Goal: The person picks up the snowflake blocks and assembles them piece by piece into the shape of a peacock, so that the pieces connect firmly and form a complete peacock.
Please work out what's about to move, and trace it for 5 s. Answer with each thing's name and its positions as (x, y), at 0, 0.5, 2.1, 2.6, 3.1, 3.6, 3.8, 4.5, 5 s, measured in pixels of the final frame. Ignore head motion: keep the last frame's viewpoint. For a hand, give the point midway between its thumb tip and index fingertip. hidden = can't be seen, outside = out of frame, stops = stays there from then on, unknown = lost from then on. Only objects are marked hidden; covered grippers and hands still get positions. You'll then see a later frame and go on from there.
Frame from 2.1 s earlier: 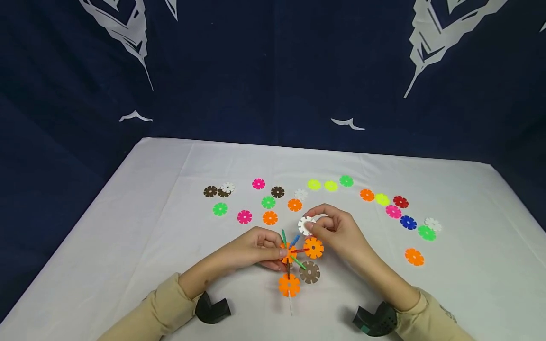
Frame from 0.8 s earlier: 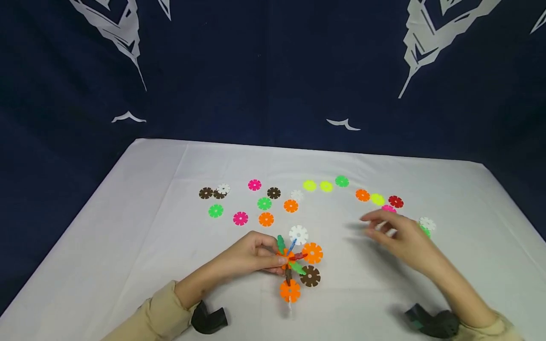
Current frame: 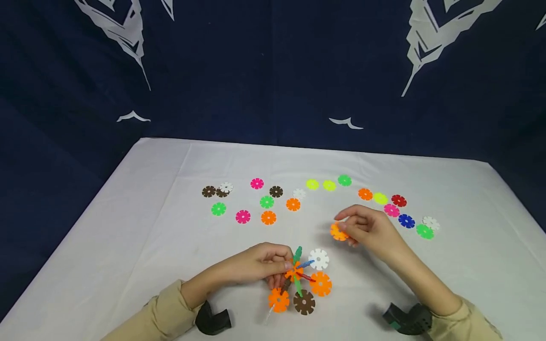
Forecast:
multicolored snowflake block assembly: (298, 278) (297, 279) (293, 251) (290, 246) (284, 235) (281, 228) (281, 227) (281, 229) (279, 232)
white snowflake block: (318, 259) (319, 260) (296, 225) (292, 219) (281, 210) (273, 205) (273, 205) (274, 208) (271, 211)
orange snowflake block: (340, 231) (305, 238) (275, 228) (271, 225) (262, 221) (257, 219) (257, 218) (259, 220) (257, 224)
white snowflake block: (430, 224) (430, 224) hidden (434, 223) (436, 225) (370, 234) (331, 240) (317, 245) (312, 251)
left hand: (295, 273) (297, 274) (294, 258) (294, 253) (291, 244) (288, 236) (288, 236) (290, 239) (288, 241)
right hand: (345, 225) (307, 231) (423, 207) (443, 221) (443, 221) unknown

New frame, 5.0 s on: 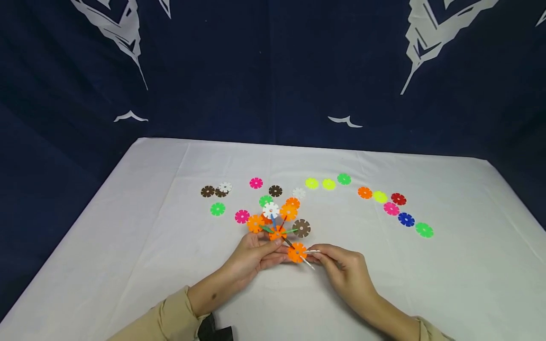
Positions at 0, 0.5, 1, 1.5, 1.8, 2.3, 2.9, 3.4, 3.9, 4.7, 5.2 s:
multicolored snowflake block assembly: (279, 231) (278, 230) (275, 232) (275, 233) (272, 233) (272, 230) (272, 224) (277, 224) (287, 225) (293, 248) (284, 254)
white snowflake block: (270, 210) (271, 208) (266, 210) (268, 211) (259, 212) (258, 210) (265, 206) (269, 207) (281, 205) (290, 223) (281, 231)
orange snowflake block: (256, 224) (255, 223) (251, 224) (252, 225) (245, 225) (245, 226) (252, 215) (255, 214) (266, 212) (272, 231) (262, 238)
white snowflake block: (312, 251) (311, 252) (311, 255) (308, 251) (307, 251) (307, 241) (303, 237) (306, 236) (319, 242) (328, 276) (313, 286)
light green snowflake block: (424, 229) (424, 229) (424, 229) (424, 229) (424, 229) (425, 229) (421, 229) (420, 231) (404, 230) (325, 259) (311, 268)
left hand: (288, 241) (288, 239) (299, 260) (299, 258) (297, 255) (298, 256) (286, 242) (283, 229) (292, 235) (305, 262) (310, 257)
right hand: (316, 255) (315, 253) (316, 255) (314, 252) (380, 221) (430, 231) (426, 230) (423, 231) (404, 231) (332, 261) (319, 270)

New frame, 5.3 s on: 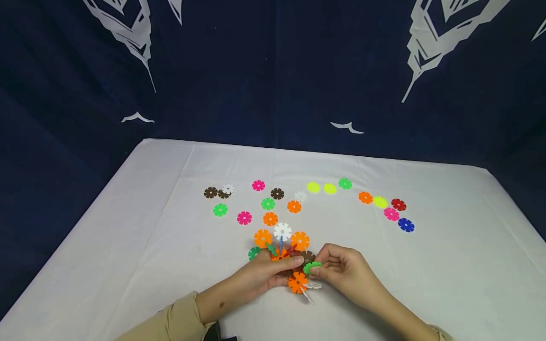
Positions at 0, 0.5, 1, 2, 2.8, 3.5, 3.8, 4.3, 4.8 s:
white snowflake block: (313, 286) (308, 280) (307, 275) (306, 275) (308, 279) stops
light green snowflake block: (312, 268) (322, 250) (314, 252) (311, 253) (316, 259) (316, 261) (314, 262) (315, 258) (314, 255)
dark blue snowflake block: (406, 224) (406, 224) (406, 224) (406, 225) (326, 240) (313, 249) (312, 251) (309, 249) (309, 244)
left hand: (310, 258) (304, 252) (303, 249) (302, 250) (305, 254) stops
right hand: (318, 271) (327, 253) (317, 257) (421, 224) (340, 236) (323, 248) (322, 252) (319, 246) unknown

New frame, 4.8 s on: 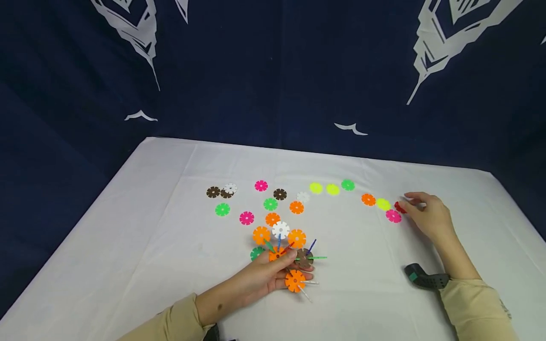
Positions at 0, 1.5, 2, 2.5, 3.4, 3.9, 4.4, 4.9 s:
multicolored snowflake block assembly: (282, 254) (277, 248) (274, 244) (273, 243) (274, 246) (271, 245) stops
white snowflake block: (281, 230) (272, 226) (268, 224) (266, 222) (270, 224) (267, 223) stops
orange snowflake block: (262, 236) (254, 234) (251, 234) (250, 233) (252, 232) (249, 231) stops
white snowflake block: (311, 282) (306, 272) (306, 264) (306, 263) (305, 270) (302, 270) stops
light green snowflake block: (317, 258) (311, 247) (308, 241) (307, 239) (307, 243) stops
dark blue snowflake block: (312, 246) (304, 236) (300, 232) stops
red snowflake block: hidden (360, 236) (314, 249) (312, 250) (307, 254) stops
left hand: (308, 256) (301, 247) (297, 240) (296, 239) (299, 245) (298, 245) (294, 239) (293, 236)

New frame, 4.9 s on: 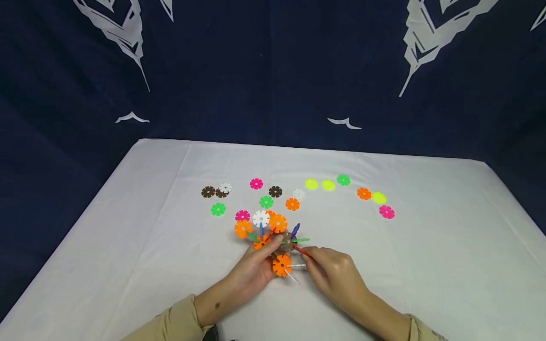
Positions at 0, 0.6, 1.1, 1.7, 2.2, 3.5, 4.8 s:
white snowflake block: (260, 219) (256, 219) (255, 218) (254, 217) (252, 218) stops
white snowflake block: (297, 266) (291, 265) (290, 265) (291, 263) (288, 264) (297, 254) (301, 253)
light green snowflake block: (301, 241) (296, 242) (295, 241) (295, 238) (293, 241) (293, 228) (294, 229)
dark blue snowflake block: (295, 230) (291, 232) (290, 231) (289, 229) (287, 231) (284, 221) (286, 222)
red snowflake block: (300, 250) (294, 250) (291, 248) (294, 249) (290, 250) (296, 238) (299, 240)
right hand: (307, 255) (301, 257) (301, 258) (301, 256) (297, 255) (303, 245) (308, 244)

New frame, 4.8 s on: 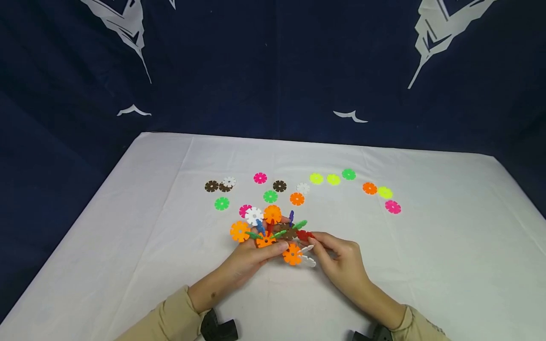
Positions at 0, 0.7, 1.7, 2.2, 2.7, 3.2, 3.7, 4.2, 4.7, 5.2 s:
multicolored snowflake block assembly: (270, 236) (278, 238) (269, 244) (266, 243) (267, 236) (265, 236) (277, 247) (277, 247) (274, 250) (272, 250)
white snowflake block: (253, 216) (257, 220) (251, 224) (249, 222) (257, 213) (260, 211) (282, 223) (279, 222) (273, 222) (273, 223)
orange snowflake block: (240, 231) (245, 235) (235, 240) (232, 235) (239, 224) (242, 214) (263, 219) (259, 221) (253, 224) (254, 222)
white snowflake block: (306, 249) (317, 247) (305, 257) (300, 256) (301, 258) (277, 269) (282, 284) (285, 286) (287, 286) (280, 287)
light green snowflake block: (299, 225) (304, 226) (295, 233) (292, 234) (302, 230) (293, 247) (301, 268) (304, 266) (305, 263) (301, 266)
dark blue snowflake block: (291, 218) (294, 220) (285, 228) (282, 228) (293, 220) (291, 235) (304, 256) (304, 253) (303, 250) (300, 252)
red snowflake block: (304, 236) (309, 237) (299, 244) (294, 243) (299, 240) (286, 255) (292, 271) (296, 272) (297, 271) (292, 274)
light green snowflake block: (349, 174) (349, 174) (349, 174) (349, 174) (349, 174) (349, 174) (351, 174) (313, 235) (306, 236) (304, 236)
left hand: (295, 233) (291, 232) (285, 240) (277, 237) (280, 224) (278, 225) (292, 244) (289, 240) (286, 237) (285, 238)
right hand: (313, 240) (320, 243) (309, 252) (304, 250) (307, 246) (344, 201) (353, 176) (322, 234) (313, 241) (311, 241)

